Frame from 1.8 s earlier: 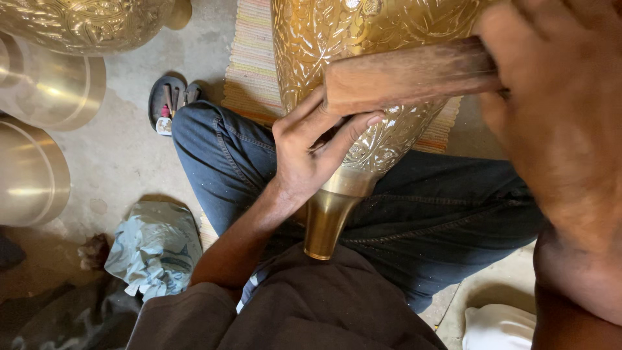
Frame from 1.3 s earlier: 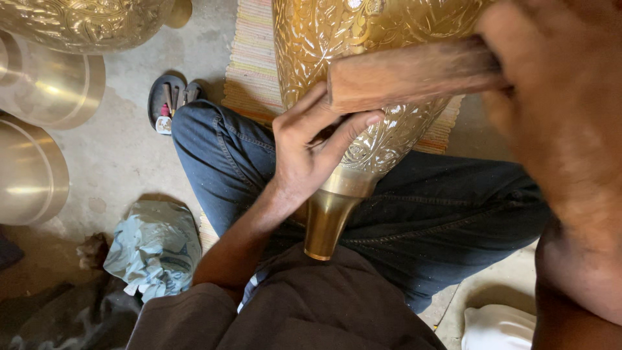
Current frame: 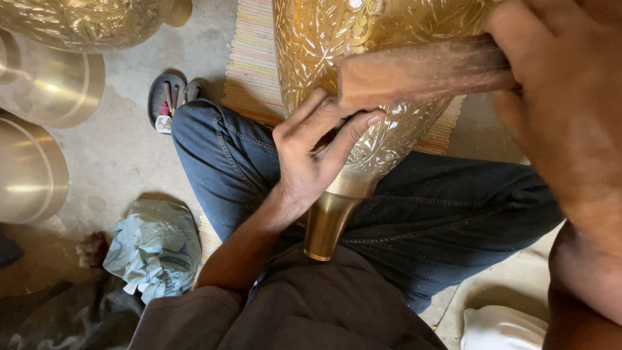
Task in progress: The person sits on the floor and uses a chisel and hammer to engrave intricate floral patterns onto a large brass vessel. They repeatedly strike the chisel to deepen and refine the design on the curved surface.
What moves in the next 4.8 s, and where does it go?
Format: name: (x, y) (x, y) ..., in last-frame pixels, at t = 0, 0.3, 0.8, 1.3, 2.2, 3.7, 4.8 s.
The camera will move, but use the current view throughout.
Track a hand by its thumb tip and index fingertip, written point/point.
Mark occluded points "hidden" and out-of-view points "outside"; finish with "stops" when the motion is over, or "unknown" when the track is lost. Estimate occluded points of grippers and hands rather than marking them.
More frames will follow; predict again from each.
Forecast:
wooden mallet stick: (437, 69) (447, 59) (460, 46) (465, 45) (446, 54) (579, 13) (445, 58)
small metal chisel: (370, 109) (372, 104) (377, 96) (373, 98) (365, 103) (360, 98) (367, 99)
left hand: (374, 121)/(363, 94) (373, 119)/(363, 92) (372, 121)/(367, 88) (368, 120)/(353, 93) (368, 116)/(357, 92) (370, 112)/(354, 83) (369, 115)/(357, 86)
right hand: (497, 85)/(498, 42) (478, 86)/(494, 40) (491, 87)/(496, 49) (496, 71)/(499, 24) (491, 84)/(500, 38) (501, 59)/(504, 26) (497, 63)/(497, 30)

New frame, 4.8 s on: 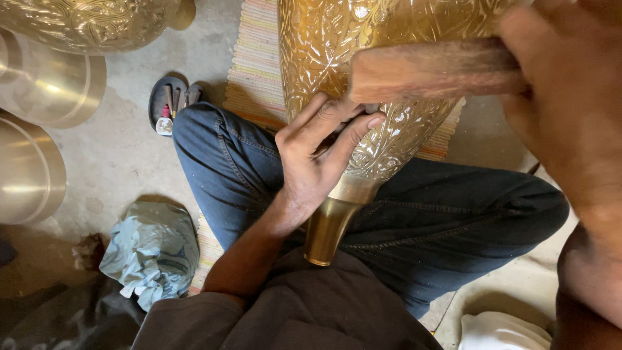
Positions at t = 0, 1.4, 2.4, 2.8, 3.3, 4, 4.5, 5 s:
wooden mallet stick: (449, 70) (458, 46) (575, 33) (444, 67) (443, 64) (442, 80) (508, 28) (413, 47)
small metal chisel: (371, 108) (366, 101) (365, 100) (368, 105) (370, 104) (314, 99) (270, 96) (261, 114)
left hand: (374, 123)/(362, 95) (372, 120)/(358, 92) (371, 115)/(359, 93) (373, 117)/(361, 97) (373, 120)/(358, 90) (371, 119)/(361, 95) (281, 103)/(256, 73) (267, 119)/(254, 94)
right hand: (500, 75)/(501, 44) (495, 80)/(506, 52) (495, 68)/(511, 38) (496, 84)/(501, 50) (493, 84)/(496, 46) (491, 88)/(503, 42) (489, 70)/(528, 47) (378, 138)/(457, 37)

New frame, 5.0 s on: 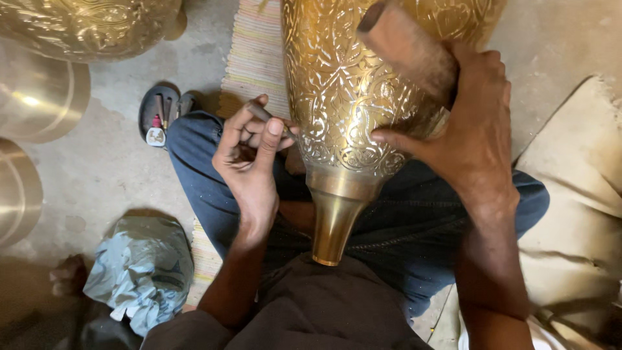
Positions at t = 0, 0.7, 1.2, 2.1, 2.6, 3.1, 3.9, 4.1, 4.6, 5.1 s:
large engraved brass vase: (367, 87) (358, 96) (365, 89) stops
wooden mallet stick: (413, 53) (451, 49) (385, 79) (404, 92) (406, 86) (406, 79) (417, 65) (422, 60) (433, 60) (409, 78)
small metal chisel: (269, 119) (298, 123) hidden hidden hidden hidden (346, 122) (347, 118) hidden hidden
left hand: (276, 123)/(261, 99) (310, 129)/(293, 105) (352, 132)/(332, 126) (351, 138)/(331, 135) (349, 135)/(329, 124) (354, 133)/(333, 126) (354, 132)/(339, 117) (353, 133)/(338, 115) (351, 134)/(332, 118) (353, 132)/(335, 120)
right hand: (381, 138)/(453, 44) (394, 106)/(463, 41) (442, 64)/(414, 25) (469, 73)/(463, 56) (467, 64)/(454, 40) (471, 64)/(461, 49) (473, 62)/(460, 53) (485, 59)/(472, 45) (484, 60)/(473, 42) (481, 54)/(467, 37)

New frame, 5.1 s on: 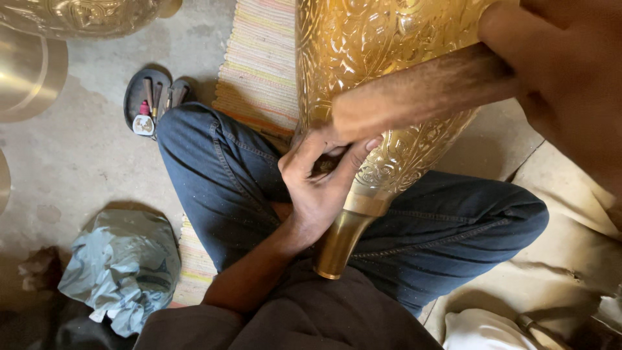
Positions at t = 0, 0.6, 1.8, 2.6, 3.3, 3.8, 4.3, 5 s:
large engraved brass vase: (383, 95) (383, 95) (383, 95) (383, 95) (383, 95) (383, 95) (376, 90) (448, 101)
wooden mallet stick: (432, 89) (454, 49) (436, 77) (440, 78) (444, 92) (561, 88) (532, 106) (484, 136)
small metal chisel: hidden (366, 126) hidden (364, 129) (365, 138) (251, 83) (267, 80) (258, 58)
left hand: (369, 144)/(351, 130) (373, 142)/(356, 122) (369, 142)/(348, 121) (372, 140)/(352, 112) (372, 147)/(355, 119) (258, 79)/(246, 72) (278, 86)/(274, 74) (268, 62)/(271, 57)
right hand: (515, 73)/(504, 53) (514, 74)/(505, 54) (507, 67)/(493, 47) (504, 70)/(494, 47) (487, 75)/(483, 42) (521, 95)/(547, 79) (435, 103)/(453, 92) (434, 151)/(482, 83)

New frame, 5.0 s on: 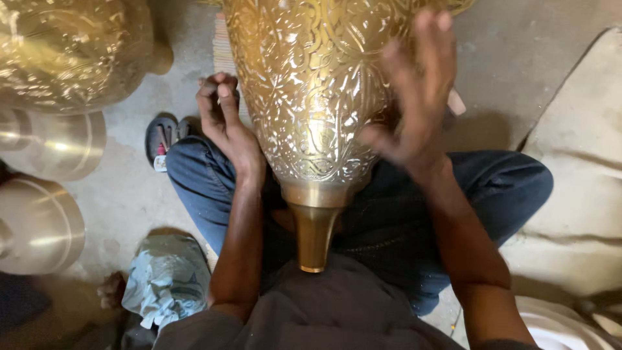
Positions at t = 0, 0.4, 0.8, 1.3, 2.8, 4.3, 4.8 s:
large engraved brass vase: (326, 87) (319, 88) (320, 85) (336, 64) (335, 81) (326, 81) (326, 81)
wooden mallet stick: (454, 101) (454, 101) (454, 101) (454, 101) (454, 101) (442, 7) (413, 44)
small metal chisel: (214, 87) (199, 88) (195, 93) (231, 45) (216, 32) (339, 83) (339, 85)
left hand: (222, 89)/(227, 84) (211, 91)/(211, 79) (206, 98)/(206, 82) (234, 32)/(242, 26) (222, 33)/(221, 19) (339, 106)/(333, 77) (338, 106)/(335, 76)
right hand: (375, 132)/(398, 57) (341, 157)/(330, 96) (378, 121)/(372, 62) outside (464, 24)/outside (457, 49)/(474, 22) (462, 59)/(474, 44)

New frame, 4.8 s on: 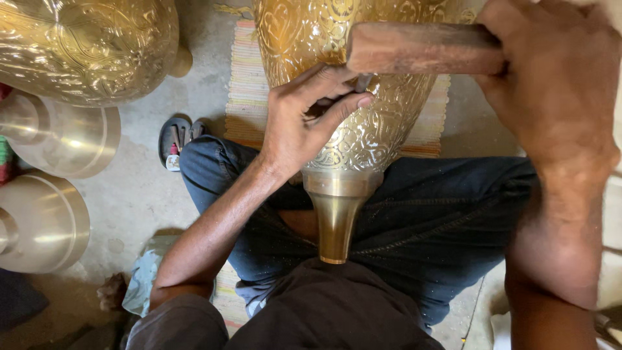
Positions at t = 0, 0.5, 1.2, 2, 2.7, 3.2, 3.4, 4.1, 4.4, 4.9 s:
wooden mallet stick: (432, 49) (439, 38) (550, 8) (436, 34) (450, 19) (483, 12) (488, 13) (486, 15) (438, 28) (416, 53)
right hand: (483, 61)/(496, 45) (472, 51)/(498, 42) (461, 38)/(481, 23) (442, 51)/(469, 48) (446, 59)/(473, 27) (456, 56)/(482, 31) (460, 60)/(480, 40) (448, 62)/(472, 33) (436, 50)/(461, 43) (442, 63)/(464, 41)

